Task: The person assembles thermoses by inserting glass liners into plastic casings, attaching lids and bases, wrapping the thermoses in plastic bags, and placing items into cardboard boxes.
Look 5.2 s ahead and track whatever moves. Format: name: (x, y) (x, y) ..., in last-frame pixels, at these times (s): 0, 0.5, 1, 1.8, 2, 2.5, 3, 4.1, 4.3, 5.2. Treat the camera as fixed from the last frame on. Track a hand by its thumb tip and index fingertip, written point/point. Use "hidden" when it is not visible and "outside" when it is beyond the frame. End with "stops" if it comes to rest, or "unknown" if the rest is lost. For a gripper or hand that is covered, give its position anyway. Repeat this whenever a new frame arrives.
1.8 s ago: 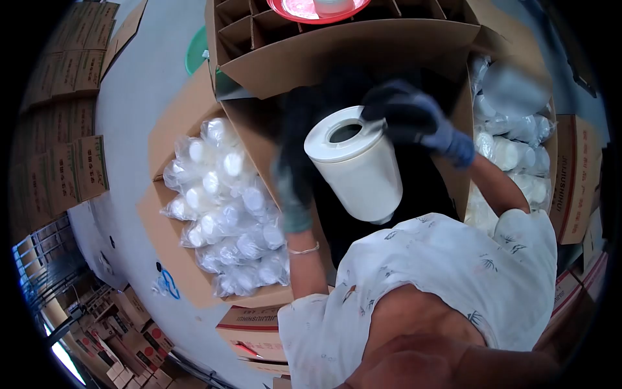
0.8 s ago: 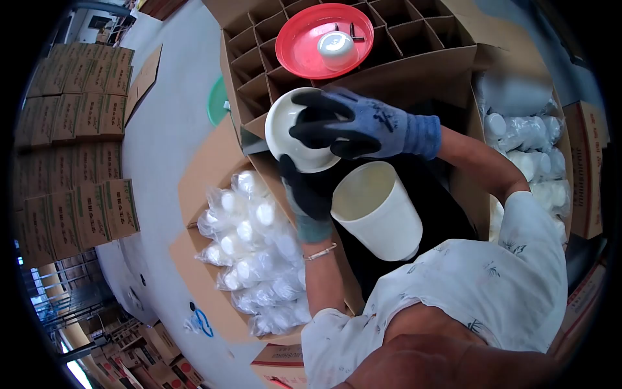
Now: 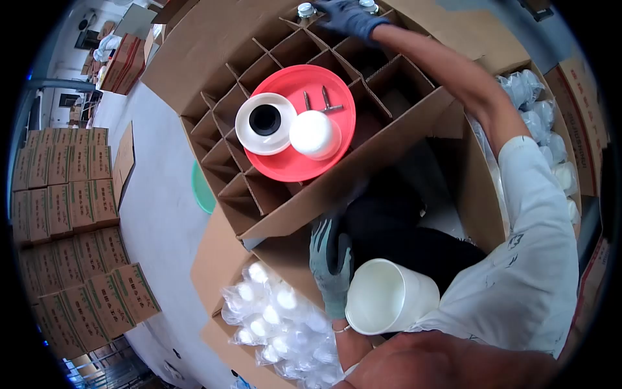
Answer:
white plastic thermos casing: (393, 297) (393, 297) (393, 297) (389, 328) (365, 330) (344, 326) (342, 305) (404, 309) (404, 309) (418, 314)
white round thermos base with black center: (265, 123) (265, 123) (265, 123) (265, 123) (265, 123) (265, 123) (265, 123) (250, 243) (319, 264) (398, 308)
silver glass liner: hidden (367, 0) (343, 242) (340, 282) (339, 289) (337, 304) (355, 277) (399, 302) (399, 302) hidden
left hand: (348, 239)/(337, 221) (348, 236)/(336, 218) (356, 303)/(278, 311) (370, 344)/(354, 334) (361, 330)/(344, 324) (369, 317)/(354, 318) (337, 302)/(316, 294) (264, 303)/(261, 260) (345, 299)/(302, 283) (405, 334)/(396, 308)
right hand: (315, 21)/(320, 14) outside (412, 232)/(399, 196) (441, 358)/(416, 337) (420, 369)/(372, 369) (370, 378)/(336, 361) (384, 363)/(347, 334) (285, 246)/(232, 240) (346, 263)/(309, 247) (387, 302)/(370, 283)

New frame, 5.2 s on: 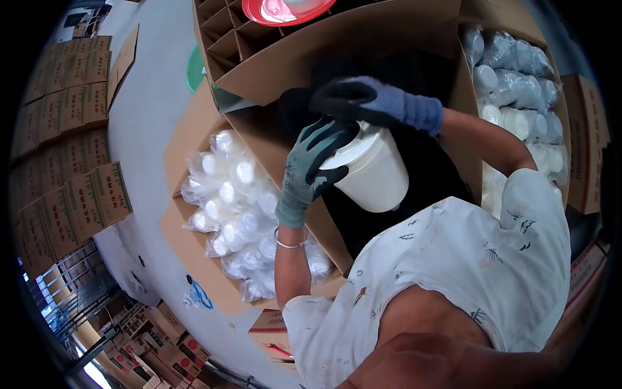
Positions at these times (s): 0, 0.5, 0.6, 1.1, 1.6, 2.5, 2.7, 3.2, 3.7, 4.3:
white plastic thermos casing: (372, 175) (378, 189) (387, 188) (396, 179) (394, 122) (318, 94) (228, 94) (228, 60) (268, 120) (292, 165)
white round thermos base with black center: (348, 144) (378, 157) (412, 166) (446, 159) (443, 104) (358, 41) (178, 59) (148, 54) (261, 67) (282, 121)
white thermos cup lid: (299, 4) (299, 4) (299, 4) (299, 4) (299, 4) (299, 4) outside (314, 52) (283, 174) hidden
two-pronged metal wrench: outside outside outside outside outside outside outside outside outside (278, 106)
left hand: (350, 170)/(344, 131) (313, 161)/(307, 136) (352, 155)/(344, 137) (349, 175)/(350, 158) (362, 145)/(363, 123) (256, 117)/(261, 95) (228, 135)/(241, 109) (289, 81)/(256, 70) (225, 136)/(226, 125) (247, 152)/(255, 144)
right hand: (334, 115)/(321, 102) (379, 163)/(344, 137) (417, 167)/(400, 126) (431, 144)/(407, 116) (419, 64)/(392, 65) (322, 33)/(297, 12) (295, 12)/outside (309, 79)/(303, 27) outside (302, 80)/(257, 77)

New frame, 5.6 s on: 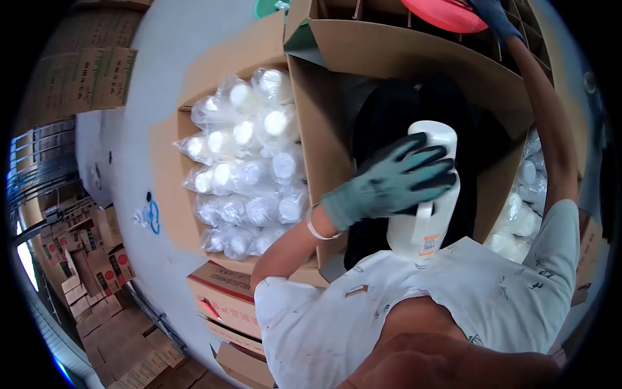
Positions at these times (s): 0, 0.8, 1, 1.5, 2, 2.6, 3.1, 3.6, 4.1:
white plastic thermos casing: (424, 209) (435, 210) (435, 210) (435, 210) (435, 210) (423, 214) (238, 166) (190, 136) hidden
white thermos cup lid: (432, 139) (453, 152) (453, 152) (453, 152) (453, 152) (428, 164) (232, 135) (172, 133) hidden
clear plastic bag: hidden (347, 79) (332, 53) (348, 12) (427, 101) (424, 200) (237, 164) (185, 134) hidden
left hand: (420, 200)/(444, 178) (307, 63)/(321, 65) (269, 28)/(297, 14) (359, 30)/(356, 16) (393, 160)/(392, 138) (394, 217)/(391, 188) (236, 203)/(245, 187) (197, 130)/(197, 132) (288, 137)/(280, 124)
right hand: outside (417, 77)/(412, 51) (375, 58)/(375, 39) (383, 36)/(376, 2) (478, 138)/(488, 117) (450, 256)/(450, 246) (444, 187)/(434, 169) (435, 183)/(426, 163) (443, 187)/(439, 167)

